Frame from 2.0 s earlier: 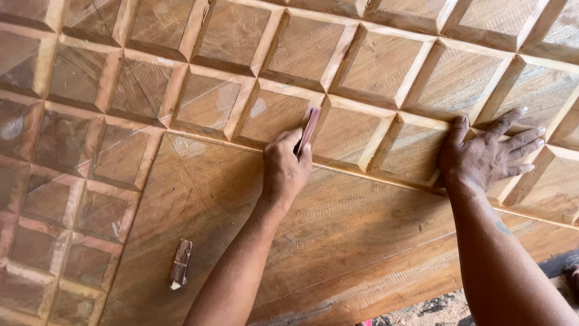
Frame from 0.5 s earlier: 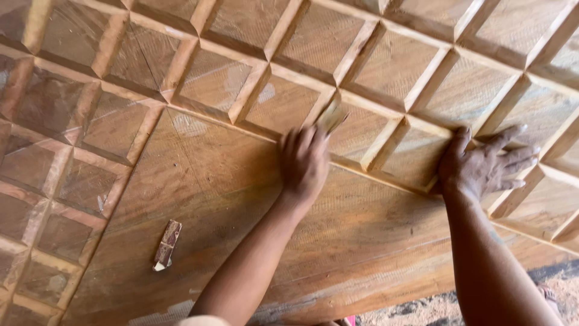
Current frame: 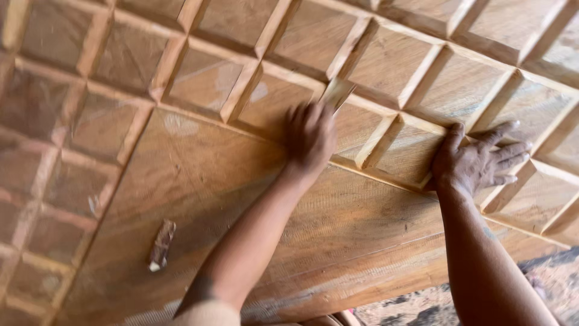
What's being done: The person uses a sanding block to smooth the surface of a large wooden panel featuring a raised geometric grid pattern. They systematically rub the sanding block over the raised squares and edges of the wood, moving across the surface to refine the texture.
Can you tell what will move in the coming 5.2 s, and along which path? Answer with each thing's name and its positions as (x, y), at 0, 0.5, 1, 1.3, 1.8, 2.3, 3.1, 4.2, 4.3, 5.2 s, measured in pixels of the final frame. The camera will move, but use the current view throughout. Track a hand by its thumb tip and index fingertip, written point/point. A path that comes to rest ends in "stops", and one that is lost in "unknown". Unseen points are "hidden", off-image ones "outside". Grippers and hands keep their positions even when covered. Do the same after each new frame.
folded sandpaper sanding block: (334, 98) (342, 95) (341, 98) (328, 125) (348, 70) (335, 101) (387, 21) (395, 4) outside (378, 46)
left hand: (328, 111)/(330, 108) (336, 111)/(331, 106) (337, 117)/(335, 110) (323, 141)/(322, 132) (344, 88)/(338, 89) (333, 113)/(334, 96) (379, 36)/(388, 24) (386, 19)/(391, 11) outside (374, 49)/(381, 41)
right hand: (454, 125)/(518, 124) (460, 125)/(526, 126) (452, 121)/(519, 123) (466, 122)/(533, 126) (464, 121)/(531, 118) (468, 124)/(536, 122) (473, 122)/(540, 120) (480, 123)/(548, 122) stops

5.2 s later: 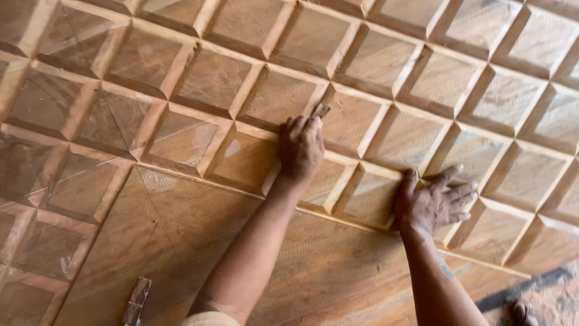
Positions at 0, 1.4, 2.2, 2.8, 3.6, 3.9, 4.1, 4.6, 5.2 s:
folded sandpaper sanding block: (319, 113) (342, 79) (332, 106) (328, 95) (334, 97) (328, 116) (335, 108) (315, 143) (328, 120)
left hand: (317, 116)/(321, 109) (337, 89)/(344, 83) (322, 133)/(330, 118) (337, 107)/(337, 89) (341, 104)/(336, 97) (330, 126)/(327, 112) (340, 118)/(337, 103) (320, 156)/(315, 141) (332, 136)/(334, 117)

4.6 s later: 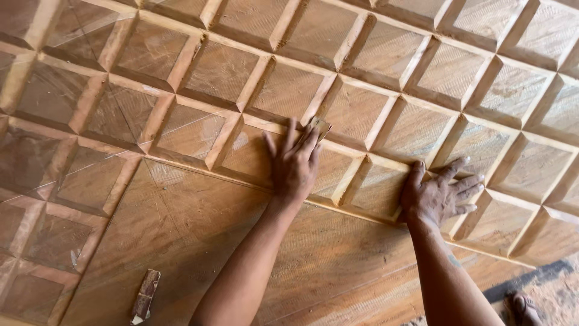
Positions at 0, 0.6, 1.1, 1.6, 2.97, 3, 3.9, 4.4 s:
folded sandpaper sanding block: (316, 130) (331, 107) (301, 139) (346, 182) (358, 62) (357, 66) (362, 60) (361, 60)
left hand: (320, 143)/(316, 129) (334, 123)/(337, 105) (299, 152)/(297, 137) (352, 190)/(344, 179) (246, 135)/(203, 145) stops
right hand: (417, 163)/(467, 159) (418, 166)/(469, 162) (421, 162)/(471, 160) (360, 191)/(363, 165) (363, 69)/(359, 74) (365, 70)/(361, 73) (367, 68)/(361, 67) (366, 68)/(362, 63)

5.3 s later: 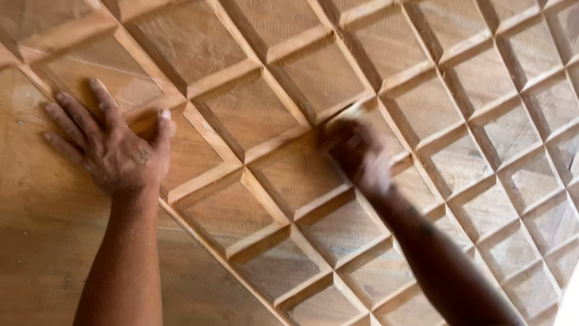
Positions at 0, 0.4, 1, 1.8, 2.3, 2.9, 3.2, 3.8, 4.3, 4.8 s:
folded sandpaper sanding block: (341, 120) (383, 101) (383, 104) (392, 93) (360, 113) (384, 97) (393, 99) (393, 105) (403, 86) (346, 127)
left hand: (168, 106)/(84, 76) (167, 117)/(83, 86) (168, 117)/(84, 88) (169, 113)/(85, 86) (169, 110)/(85, 81) (172, 111)/(91, 84) (174, 115)/(91, 86) (173, 116)/(87, 84) (168, 113)/(81, 83) (167, 115)/(80, 85)
right hand: (334, 141)/(335, 132) (357, 116)/(358, 111) (370, 106)/(362, 114) (365, 107)/(352, 115) (351, 132)/(346, 128) (359, 114)/(355, 114) (377, 111)/(371, 109) (361, 127)/(360, 120) (383, 99)/(377, 102) (355, 129)/(348, 125)

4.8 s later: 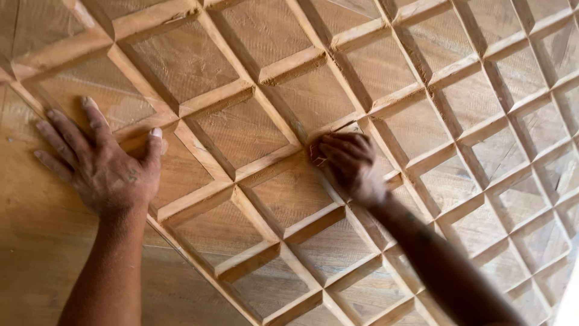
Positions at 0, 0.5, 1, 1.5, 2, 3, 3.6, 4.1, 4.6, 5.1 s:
folded sandpaper sanding block: (334, 140) (360, 125) (371, 118) (328, 139) (353, 122) (130, 180) (167, 172) (180, 168) (156, 181) (197, 151)
left hand: (161, 129)/(77, 98) (155, 130)/(70, 101) (155, 129)/(69, 97) (150, 124)/(62, 89) (136, 120)/(42, 78) (119, 190)/(119, 191) (174, 180)/(145, 174) (183, 172)/(153, 169) (166, 184)/(131, 179) (205, 163)/(175, 144)
right hand: (343, 143)/(336, 139) (347, 135)/(339, 134) (352, 124)/(343, 129) (330, 152)/(328, 151) (339, 130)/(344, 125) (272, 239)/(269, 227) (342, 218)/(367, 230) (342, 218)/(349, 233) (345, 214)/(339, 233) (346, 219)/(336, 235)

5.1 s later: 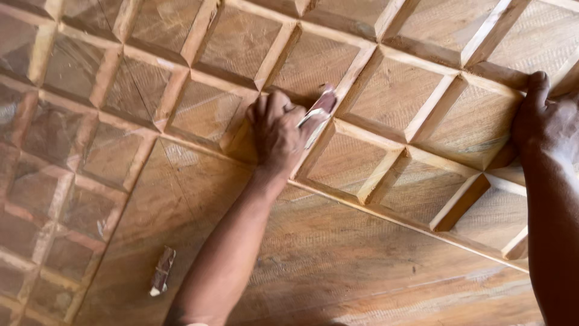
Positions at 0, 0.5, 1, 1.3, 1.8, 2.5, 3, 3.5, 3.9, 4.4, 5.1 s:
folded sandpaper sanding block: (318, 113) (293, 152) (308, 150) (287, 157) (314, 132) (310, 123) (304, 146) (362, 64) (381, 28) (358, 49) (380, 15)
left hand: (327, 118)/(302, 118) (298, 163)/(287, 165) (310, 156)/(295, 161) (292, 170)/(277, 188) (309, 160)/(296, 162) (310, 144)/(294, 154) (310, 155)/(294, 161) (356, 77)/(341, 85) (376, 52)/(355, 64) (349, 72)/(339, 84) (375, 42)/(351, 42)
right hand: (544, 76)/(542, 103) (541, 74)/(543, 101) (538, 80)/(540, 106) (539, 76)/(543, 101) (540, 76)/(534, 103) (547, 76)/(535, 94) (557, 68)/(558, 89) (538, 77)/outside (537, 75)/outside (546, 72)/outside (546, 66)/outside

